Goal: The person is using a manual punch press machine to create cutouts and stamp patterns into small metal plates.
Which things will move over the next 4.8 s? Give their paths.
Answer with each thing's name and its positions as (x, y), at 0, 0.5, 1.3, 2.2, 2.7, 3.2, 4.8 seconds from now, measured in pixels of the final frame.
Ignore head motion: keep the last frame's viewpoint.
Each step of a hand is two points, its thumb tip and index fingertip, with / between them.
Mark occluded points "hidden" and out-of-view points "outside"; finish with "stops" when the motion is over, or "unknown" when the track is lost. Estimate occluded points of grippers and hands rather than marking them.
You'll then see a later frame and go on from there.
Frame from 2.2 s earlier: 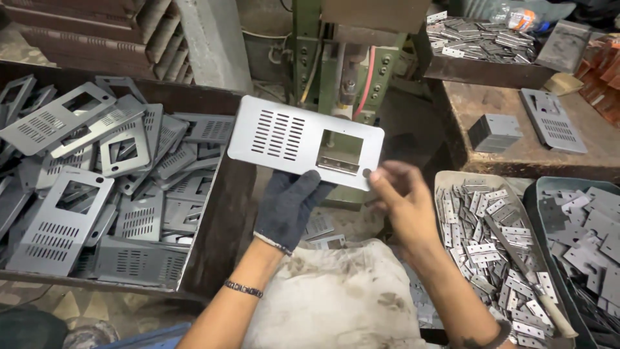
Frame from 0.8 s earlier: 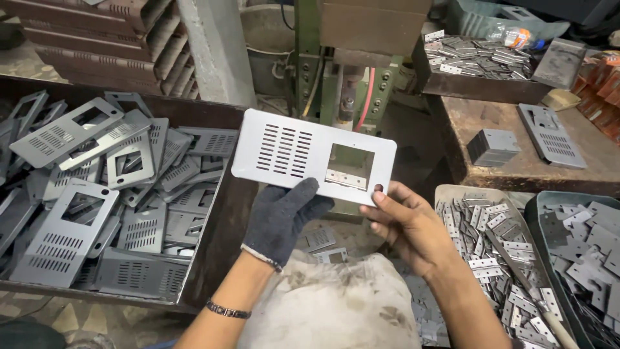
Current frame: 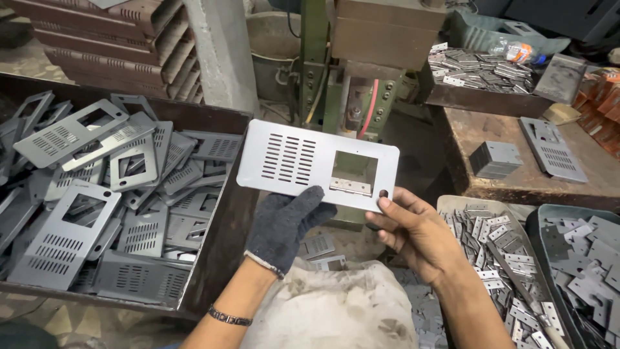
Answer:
vented gray metal panel: (318, 166) (319, 160) (324, 135) (324, 95) (325, 96) (340, 100) (319, 98)
small steel hinge: (351, 186) (353, 177) (359, 152) (364, 107) (362, 105) (378, 105) (353, 111)
left hand: (315, 193)/(317, 180) (318, 181)/(318, 163) (323, 155)/(316, 137) (328, 97)/(327, 98) (299, 97)/(301, 96) (314, 100)/(310, 101) (294, 94)/(298, 89)
right hand: (385, 201)/(381, 197) (388, 190)/(382, 190) (397, 160)/(391, 164) (393, 106)/(392, 110) (392, 107)/(393, 112) (410, 109)/(410, 113) (416, 117)/(411, 130)

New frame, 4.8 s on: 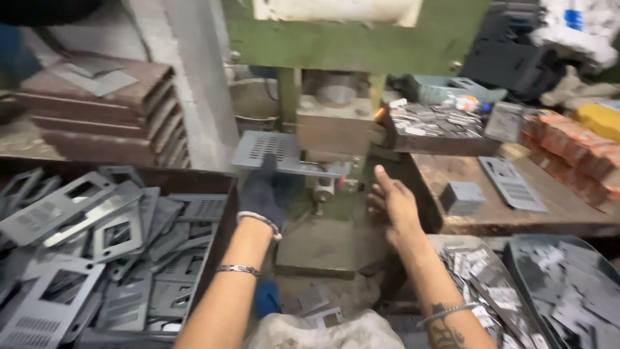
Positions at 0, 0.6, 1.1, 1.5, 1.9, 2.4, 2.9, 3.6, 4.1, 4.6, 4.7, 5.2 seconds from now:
vented gray metal panel: (294, 158) (323, 318) (311, 306) (303, 298) (343, 227) (353, 229) stops
small steel hinge: (325, 168) (308, 224) (294, 273) (282, 314) (323, 241) (331, 237) stops
small square metal plate: (467, 192) (467, 192) (478, 189) (418, 185) (339, 245) (346, 249) (346, 256) stops
left hand: (271, 156)/(275, 151) (237, 288)/(248, 264) unknown
right hand: (381, 170)/(379, 180) (461, 199)/(501, 192) (468, 197)/(503, 192) (417, 204)/(446, 189) (346, 272)/(364, 231) (376, 241)/(374, 235) (369, 247)/(369, 245) (368, 246)/(369, 248) stops

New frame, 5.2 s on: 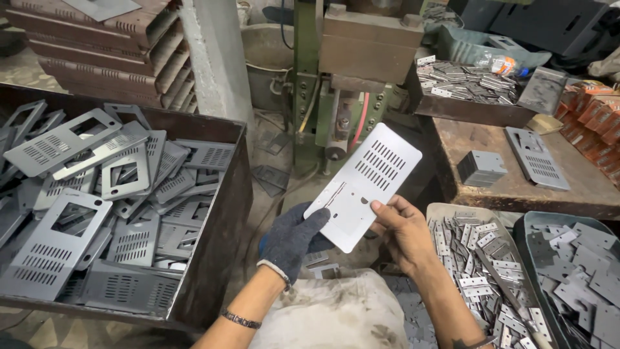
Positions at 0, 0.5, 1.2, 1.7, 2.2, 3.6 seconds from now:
vented gray metal panel: (364, 187) (367, 184) (366, 128) (360, 128) (355, 128) (367, 121)
small steel hinge: (335, 195) (338, 191) (337, 125) (332, 124) (329, 124) hidden
small square metal plate: (351, 208) (354, 205) (358, 135) (355, 135) (351, 133) (364, 123)
left hand: (323, 213)/(328, 207) (326, 211)/(331, 204) (328, 141)/(332, 138) (325, 134)/(324, 131) (324, 152)/(317, 129) (341, 137)/(336, 121)
right hand: (377, 203)/(380, 206) (380, 200)/(383, 204) (385, 131)/(385, 131) (379, 126)/(378, 126) (379, 124)/(378, 124) (391, 109)/(391, 108)

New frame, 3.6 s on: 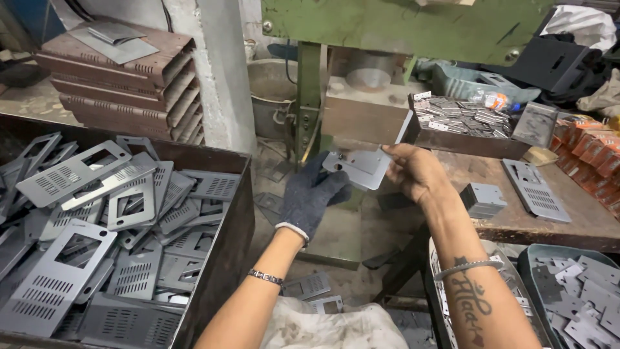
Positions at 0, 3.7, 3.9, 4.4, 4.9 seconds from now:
vented gray metal panel: (131, 323) (208, 203) (271, 241) (310, 278) (282, 231)
left hand: (342, 177)/(337, 162) (149, 218)/(169, 190) (216, 228)/(237, 215) (281, 261)/(296, 250) (267, 249)/(274, 225)
right hand: (389, 149)/(389, 148) (351, 284)/(347, 255) (301, 271)/(291, 238) (313, 246)/(305, 247) (451, 294)/(457, 287)

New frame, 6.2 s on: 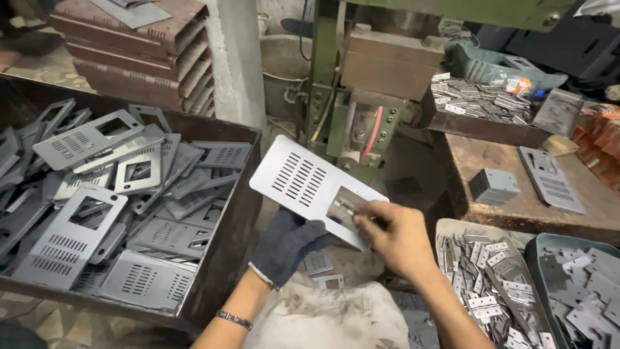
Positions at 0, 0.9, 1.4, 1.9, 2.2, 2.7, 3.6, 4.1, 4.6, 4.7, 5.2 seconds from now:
vented gray metal panel: (318, 192) (320, 188) (319, 179) (320, 174) (321, 163) (345, 109) (343, 112) (352, 112) (355, 118) (356, 119) (332, 110)
small steel hinge: (345, 210) (345, 213) (345, 204) (348, 198) (350, 186) (375, 124) (376, 127) (380, 120) (384, 126) (385, 126) (356, 117)
left hand: (319, 224)/(320, 200) (318, 217)/(317, 193) (308, 207)/(314, 186) (309, 203)/(316, 187) (310, 190)/(313, 168) (339, 128)/(340, 114) (332, 118)/(332, 111) (324, 117)/(322, 116) (328, 118)/(325, 117) (327, 118)/(325, 117) (302, 113)/(302, 104)
right hand: (361, 220)/(361, 212) (365, 225)/(368, 214) (375, 226)/(373, 222) (378, 221)/(375, 217) (383, 209)/(379, 205) (408, 142)/(408, 143) (404, 129)/(404, 134) (411, 134)/(414, 137) (417, 136)/(416, 139) (417, 137)/(418, 141) (390, 129)/(391, 133)

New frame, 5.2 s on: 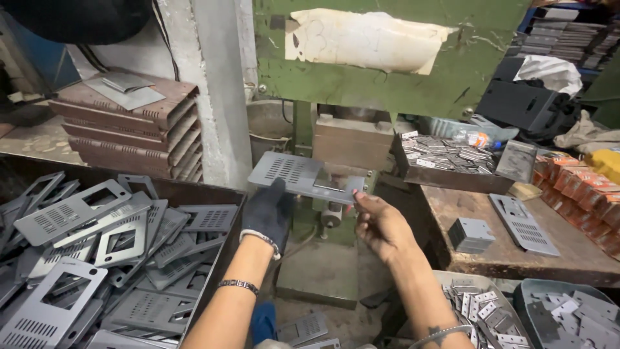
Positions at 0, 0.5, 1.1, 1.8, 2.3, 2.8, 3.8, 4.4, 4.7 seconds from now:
vented gray metal panel: (308, 178) (306, 178) (293, 244) (314, 268) (330, 285) (342, 268) (349, 265) stops
small steel hinge: (330, 184) (330, 187) (289, 273) (300, 289) (307, 302) (319, 282) (324, 277) stops
small square metal plate: (477, 229) (477, 229) (477, 229) (480, 224) (405, 219) (337, 292) (343, 288) stops
left hand: (281, 182)/(281, 174) (282, 180)/(282, 174) (262, 219)/(267, 201) (259, 323)/(271, 305) (301, 329)/(315, 313) (309, 303)/(323, 286) (315, 298)/(323, 283) (311, 297)/(318, 283) (312, 296)/(318, 285)
right hand: (362, 194)/(363, 198) (361, 194)/(359, 196) (466, 224)/(489, 225) (469, 232)/(504, 228) (410, 239)/(433, 226) (345, 319)/(358, 282) (364, 278)/(364, 273) stops

